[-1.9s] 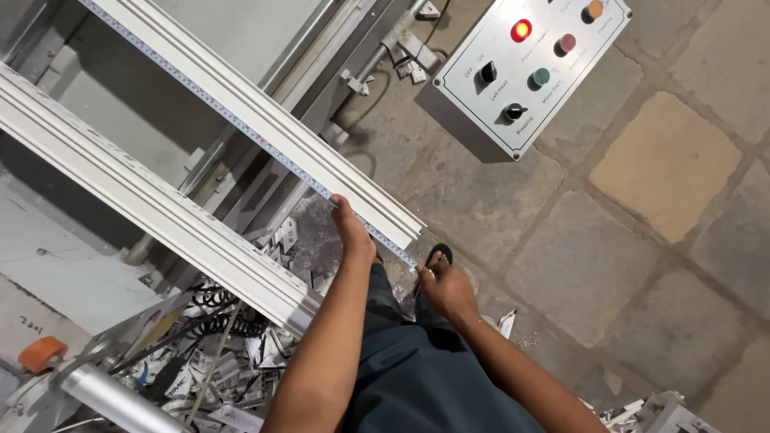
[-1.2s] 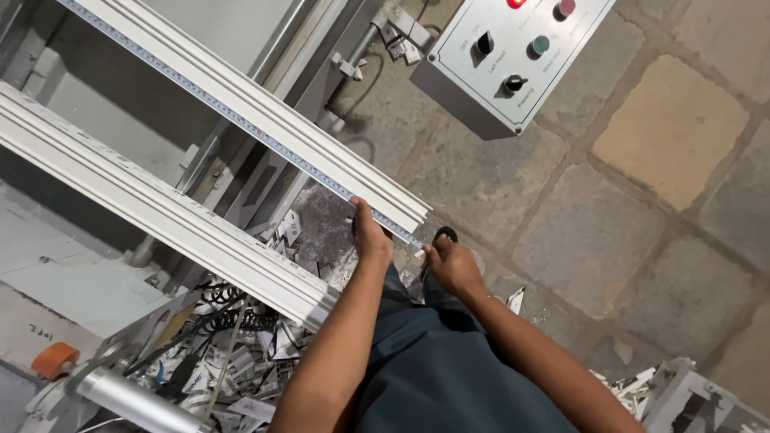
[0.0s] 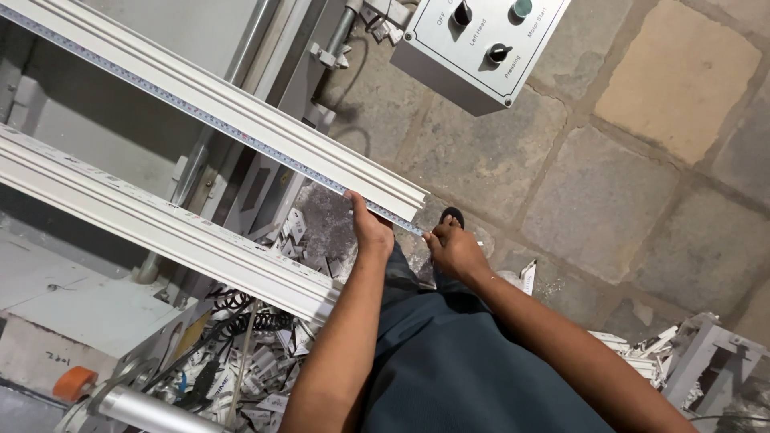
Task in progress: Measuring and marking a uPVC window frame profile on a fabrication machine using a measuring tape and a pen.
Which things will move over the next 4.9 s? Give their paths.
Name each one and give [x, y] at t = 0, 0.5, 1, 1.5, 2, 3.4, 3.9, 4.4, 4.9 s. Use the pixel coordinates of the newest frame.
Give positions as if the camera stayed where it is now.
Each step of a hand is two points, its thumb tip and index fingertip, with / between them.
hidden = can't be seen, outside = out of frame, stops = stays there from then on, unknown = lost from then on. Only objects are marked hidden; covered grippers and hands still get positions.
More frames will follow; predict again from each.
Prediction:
steel measuring tape: [226, 129] [203, 132] [305, 190] [320, 196] hidden hidden hidden hidden hidden
white uPVC frame profile: [223, 105] [223, 105] [223, 105] [223, 105] [223, 105] [80, 208] [78, 207] [88, 236] [75, 241]
white uPVC frame profile: [150, 223] [150, 223] [150, 223] [150, 223] [150, 223] [150, 223] [116, 238] [130, 244] [116, 251]
left hand: [346, 194]/[362, 180] [338, 207]/[358, 189] [342, 253]/[369, 239] [350, 276]/[369, 262] [356, 264]/[371, 264] [285, 330]/[310, 338] [263, 309]/[227, 376] [280, 319]/[226, 384] [267, 365]/[248, 369]
right hand: [427, 234]/[432, 240] [422, 242]/[428, 243] [427, 257]/[433, 264] [427, 251]/[431, 261] [444, 260]/[458, 277] [285, 86]/[282, 59] [108, 201]/[92, 168] [109, 230]/[78, 193] outside

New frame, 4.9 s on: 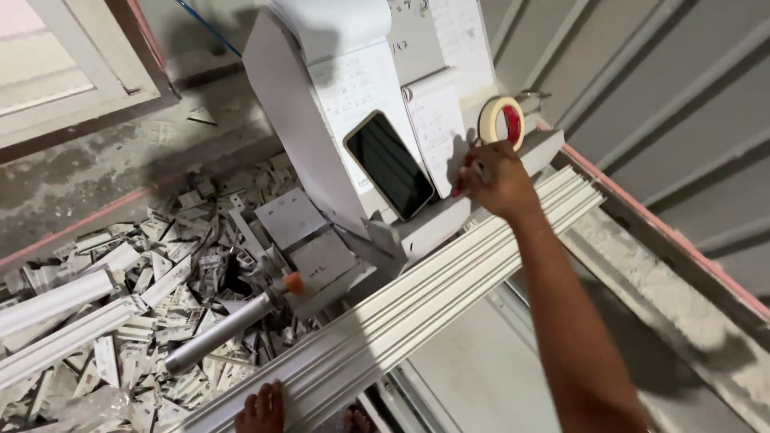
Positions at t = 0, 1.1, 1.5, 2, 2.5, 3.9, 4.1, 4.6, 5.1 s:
white uPVC frame profile: [421, 313] [424, 318] [420, 323] [424, 319] [494, 311] stops
white uPVC frame profile: [403, 289] [408, 293] [404, 297] [408, 294] [480, 289] stops
black marker pen: hidden hidden hidden [507, 152] [567, 157] [529, 231] [556, 218] [575, 217] [530, 232]
small white notepad: [438, 130] [438, 130] [438, 130] [438, 130] [438, 130] [471, 154] [491, 146] [497, 74] [485, 110]
left hand: [268, 395]/[275, 378] outside/[284, 381] outside/[280, 382] outside/[280, 383] [396, 314]/[386, 304] [489, 99]/[488, 72] [530, 94]/[531, 67] [526, 17]/outside [495, 65]/[481, 48]
right hand: [471, 176]/[471, 161] [499, 168]/[485, 147] [524, 156]/[509, 130] [528, 139]/[520, 129] [598, 138]/[595, 138] [514, 178]/[509, 176] [536, 168]/[534, 164] [558, 134]/[540, 147] [555, 182]/[548, 176]

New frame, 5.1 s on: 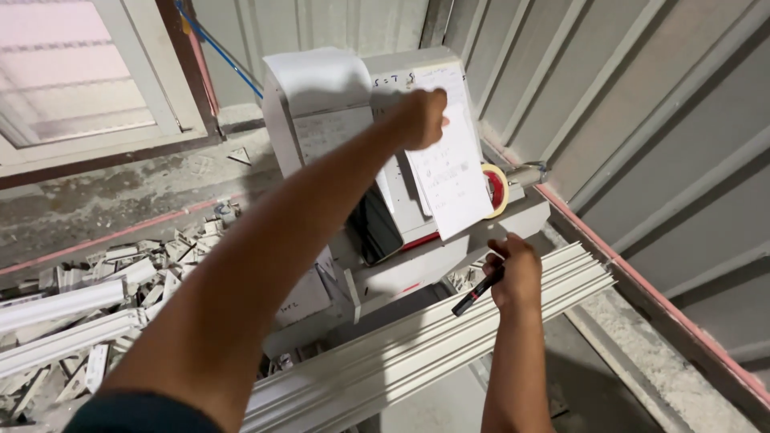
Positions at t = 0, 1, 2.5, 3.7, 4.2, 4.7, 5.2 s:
black marker pen: [479, 290] [442, 380] [475, 358] [461, 321] [475, 346] [472, 346] [485, 363]
small white notepad: [449, 168] [431, 184] stops
left hand: [438, 127]/[428, 112] [418, 391]/[422, 409] [390, 401]/[364, 332] [383, 393]/[370, 342] [380, 383]/[370, 339] [384, 392]/[371, 335] [380, 343]/[381, 329]
right hand: [504, 242]/[503, 236] [451, 361]/[443, 351] [461, 330]/[452, 335] [440, 304]/[442, 304] [451, 331]/[453, 330] [451, 330]/[453, 328] [466, 343]/[461, 343]

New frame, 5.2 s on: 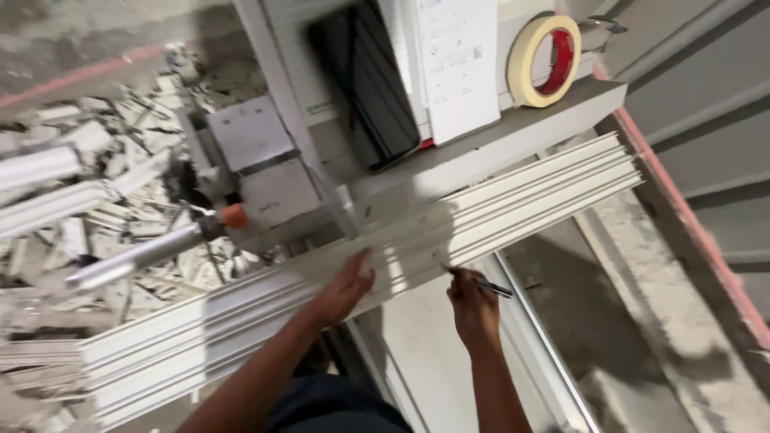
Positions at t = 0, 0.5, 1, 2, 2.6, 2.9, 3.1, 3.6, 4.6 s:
white uPVC frame profile: [391, 271] [391, 271] [391, 271] [391, 271] [371, 285] [371, 275] [370, 277] [367, 274] [359, 290]
white uPVC frame profile: [377, 241] [377, 241] [377, 241] [377, 241] [359, 251] [360, 243] [360, 244] [356, 241] [350, 245]
black marker pen: [479, 281] [409, 364] [347, 399] [362, 372] [465, 160] stops
left hand: [366, 278]/[368, 252] [276, 397]/[375, 327] [280, 426]/[326, 350] outside/[322, 372] [247, 389]/[217, 325] [220, 347]/[214, 312] [216, 333]/[216, 311] [220, 332]/[215, 315] [232, 382]/[202, 320]
right hand: [467, 277]/[460, 274] [377, 386]/[371, 380] outside/[317, 416] [378, 401]/[379, 388] [510, 177]/[545, 166] [385, 298]/[419, 303] [382, 306]/[400, 299] [382, 293]/[408, 283] [447, 189]/[458, 162]

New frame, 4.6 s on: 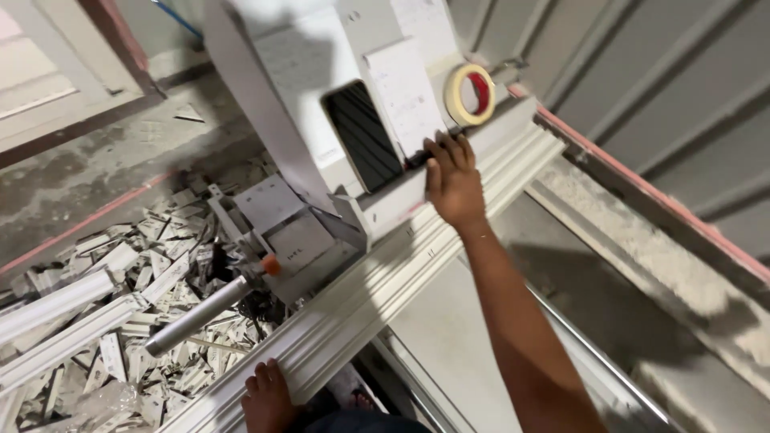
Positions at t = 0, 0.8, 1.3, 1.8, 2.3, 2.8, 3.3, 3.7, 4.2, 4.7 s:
steel measuring tape: hidden hidden hidden outside [357, 386] [372, 395] [427, 413] [422, 419] [400, 415] [319, 361]
white uPVC frame profile: [391, 292] [388, 340] stops
white uPVC frame profile: [371, 273] [374, 289] stops
left hand: [307, 410]/[269, 359] outside/[384, 399] outside outside [215, 334]/[224, 330] [325, 298]/[318, 273] [406, 416]/[389, 408] [387, 421]/[376, 408] [373, 408]/[357, 407] [156, 273]/[159, 279]
right hand: [430, 165]/[430, 147] outside outside unknown

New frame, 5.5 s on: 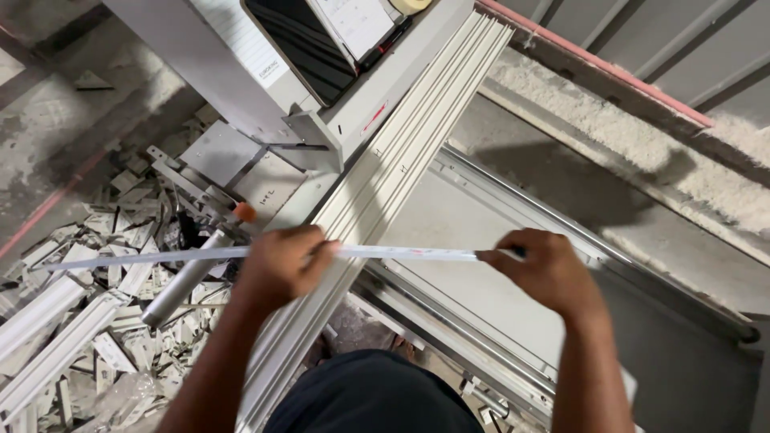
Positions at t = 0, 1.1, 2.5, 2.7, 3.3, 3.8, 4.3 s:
steel measuring tape: [355, 251] [424, 265] [380, 263] [411, 275] [396, 278] [377, 276] [423, 289]
left hand: [335, 248]/[325, 257] [408, 263]/[381, 269] [330, 256]/[310, 265] [387, 270]/[364, 285] [374, 275]/[344, 284] [360, 264]/[333, 274] [404, 290]/[394, 293]
right hand: [484, 257]/[492, 254] [469, 266]/[479, 261] [498, 267]/[506, 260] [485, 275]/[492, 267] [495, 280]/[507, 285] [470, 277]/[483, 266] [456, 287]/[472, 274]

